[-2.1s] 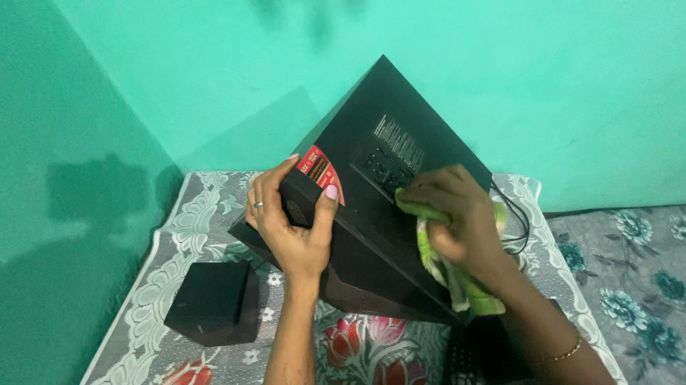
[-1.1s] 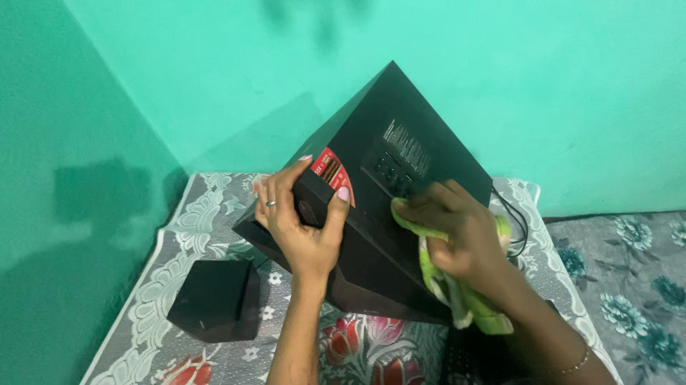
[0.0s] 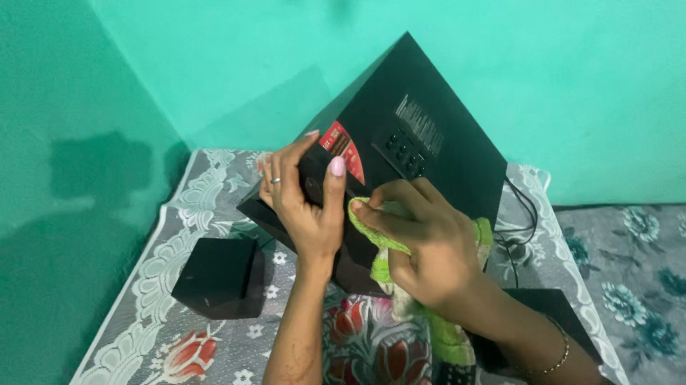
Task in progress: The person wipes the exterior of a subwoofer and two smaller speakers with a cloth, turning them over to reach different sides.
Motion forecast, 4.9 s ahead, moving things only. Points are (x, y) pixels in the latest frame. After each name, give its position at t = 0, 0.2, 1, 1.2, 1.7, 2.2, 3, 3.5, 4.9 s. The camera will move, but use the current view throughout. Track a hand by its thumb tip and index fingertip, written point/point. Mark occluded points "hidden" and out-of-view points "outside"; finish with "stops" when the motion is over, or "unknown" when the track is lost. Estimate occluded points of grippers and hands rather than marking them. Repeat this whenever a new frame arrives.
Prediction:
large black subwoofer: (381, 173) (383, 169) (389, 170) (390, 170) (393, 171) (393, 180) (393, 187) (392, 181) (385, 181)
green and white cloth: (407, 273) (414, 277) (445, 324) (451, 331) (469, 336) (500, 300) (461, 118) (487, 161) (475, 309)
left hand: (340, 161)/(316, 138) (347, 162)/(321, 139) (351, 160)/(323, 139) (349, 157)/(322, 137) (348, 154)/(322, 134) (338, 158)/(313, 139) (363, 171)/(334, 145) (360, 173)/(332, 146) (346, 161)/(322, 141)
right hand: (403, 239)/(357, 208) (417, 252)/(373, 216) (464, 311)/(442, 271) (473, 319)/(455, 280) (504, 325)/(494, 293) (535, 266)/(532, 251) (451, 68)/(421, 40) (485, 121)/(463, 96) (493, 280)/(479, 238)

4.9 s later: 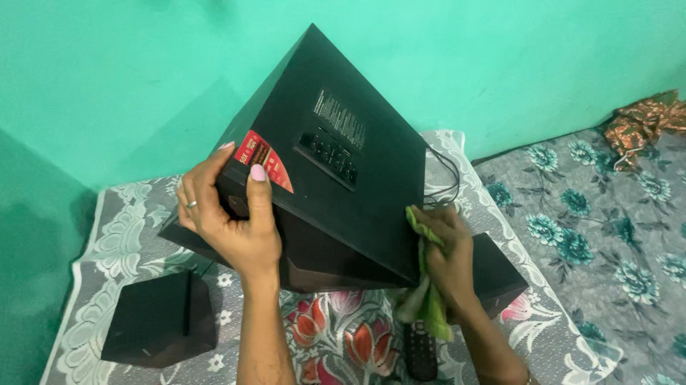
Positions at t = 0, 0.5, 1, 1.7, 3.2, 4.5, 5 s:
large black subwoofer: (309, 176) (312, 179) (305, 193) (300, 193) (293, 184) (303, 194) (301, 183)
green and white cloth: (427, 273) (418, 332) (376, 116) (369, 130) (365, 263) (429, 168) (416, 150)
left hand: (263, 166)/(233, 151) (268, 168)/(236, 151) (295, 179)/(261, 158) (295, 190)/(258, 158) (266, 219)/(250, 156) (281, 242)/(169, 239) (273, 257)/(210, 255)
right hand: (436, 242)/(415, 208) (421, 328)/(397, 318) (365, 43)/(350, 28) (346, 68)/(323, 52) (318, 222)/(291, 208) (400, 119)/(401, 130) (380, 109)/(387, 108)

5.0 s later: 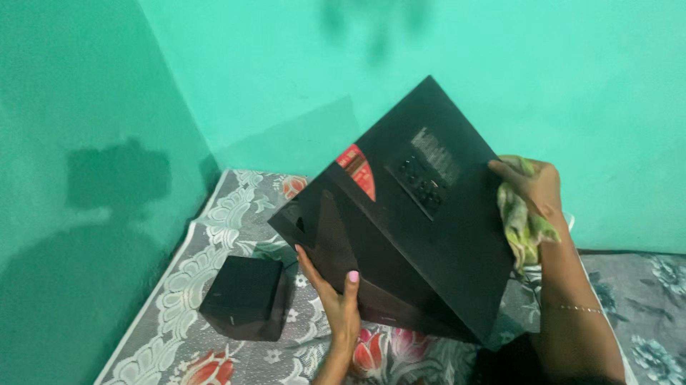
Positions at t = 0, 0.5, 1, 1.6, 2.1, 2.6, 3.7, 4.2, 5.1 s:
large black subwoofer: (397, 212) (401, 214) (396, 225) (405, 238) (403, 251) (400, 255) (396, 256) (391, 257) (384, 253)
green and white cloth: (521, 214) (532, 235) (518, 267) (501, 322) (474, 357) (452, 379) outside outside outside
left hand: (355, 272)/(297, 249) (297, 244)/(283, 232) (289, 218)/(287, 206) (292, 194)/(321, 190) (288, 194)/(307, 191) (288, 194)/(307, 196) (288, 187)/(314, 193) (267, 223)/(282, 185) (524, 349)/(531, 292)
right hand: (494, 164)/(499, 165) (514, 180)/(514, 183) (513, 206)/(516, 209) (527, 263)/(532, 266) (509, 305)/(517, 305) (489, 339)/(499, 339) (475, 357)/(477, 352) (471, 363)/(476, 354) (491, 347)/(487, 334)

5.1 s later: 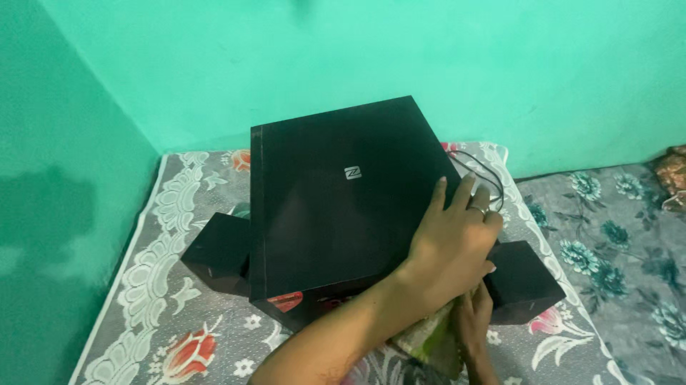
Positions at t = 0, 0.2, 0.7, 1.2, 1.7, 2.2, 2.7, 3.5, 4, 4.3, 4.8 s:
large black subwoofer: (359, 209) (362, 209) (363, 209) (372, 192) (385, 175) stops
green and white cloth: (431, 337) (436, 328) (490, 291) (502, 262) (510, 221) (481, 203) (478, 197) (478, 194) (498, 232) (501, 254) (500, 279)
left hand: (489, 270)/(492, 219) (492, 273)/(493, 233) (483, 269)/(485, 237) (504, 259)/(477, 241) (504, 199)/(451, 159) (500, 198)/(450, 155) (477, 185)/(446, 155) stops
right hand: (466, 279)/(463, 270) (479, 280)/(471, 272) (551, 242)/(532, 246) (543, 204)/(528, 200) (536, 172)/(519, 163) (468, 163)/(466, 154) (459, 156)/(459, 143) (449, 151)/(437, 136) (465, 192)/(452, 168) (471, 216)/(459, 194) (477, 262)/(472, 240)

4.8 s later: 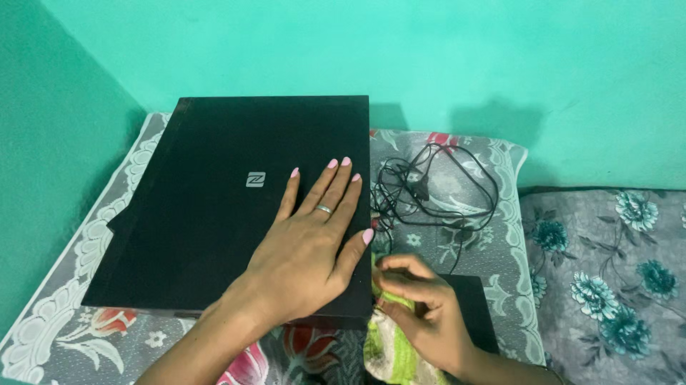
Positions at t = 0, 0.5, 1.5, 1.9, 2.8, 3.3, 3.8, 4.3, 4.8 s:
green and white cloth: (394, 337) (413, 332) (369, 360) (373, 344) (350, 342) (368, 338) (358, 353) (367, 364) (367, 329)
left hand: (364, 232)/(351, 181) (367, 230)/(350, 177) (394, 276)/(374, 206) (385, 319)/(373, 210) (370, 316)/(372, 219) (376, 293)/(366, 219) (370, 291)/(363, 213) (363, 286)/(356, 213) (361, 286)/(355, 208)
right hand: (381, 308)/(374, 284) (417, 289)/(410, 258) (379, 310)/(378, 277) (390, 311)/(406, 282) (377, 304)/(381, 289) (380, 279)/(378, 252) (371, 293)/(371, 267) (371, 315)/(364, 297) (374, 264)/(377, 249)

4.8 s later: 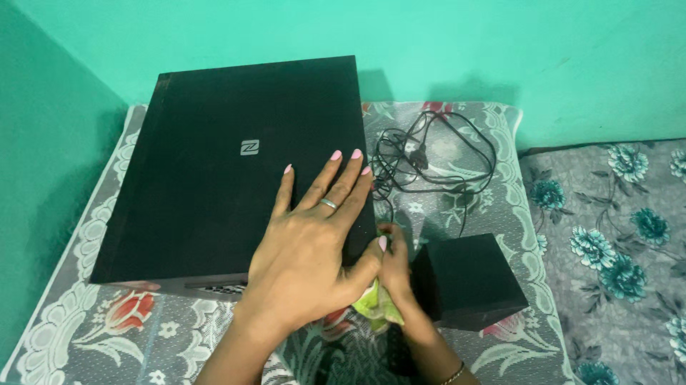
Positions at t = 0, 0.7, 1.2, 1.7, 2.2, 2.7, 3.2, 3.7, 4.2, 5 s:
green and white cloth: (376, 303) (422, 273) (388, 158) (379, 176) (383, 200) (409, 200) (384, 175) (393, 219) (381, 185) (396, 213)
left hand: (374, 247)/(362, 173) (379, 229)/(355, 158) (376, 128)/(344, 73) (366, 129)/(345, 75) (366, 130)/(344, 77) (365, 124)/(344, 74) (363, 117)/(347, 73) stops
right hand: (378, 239)/(380, 225) (424, 224)/(419, 206) (387, 115)/(389, 92) (367, 135)/(365, 109) (370, 154)/(361, 135) (388, 169)/(366, 163) (371, 142)/(361, 113) (375, 177)/(364, 167) (364, 134)/(361, 120) (372, 182)/(366, 174)

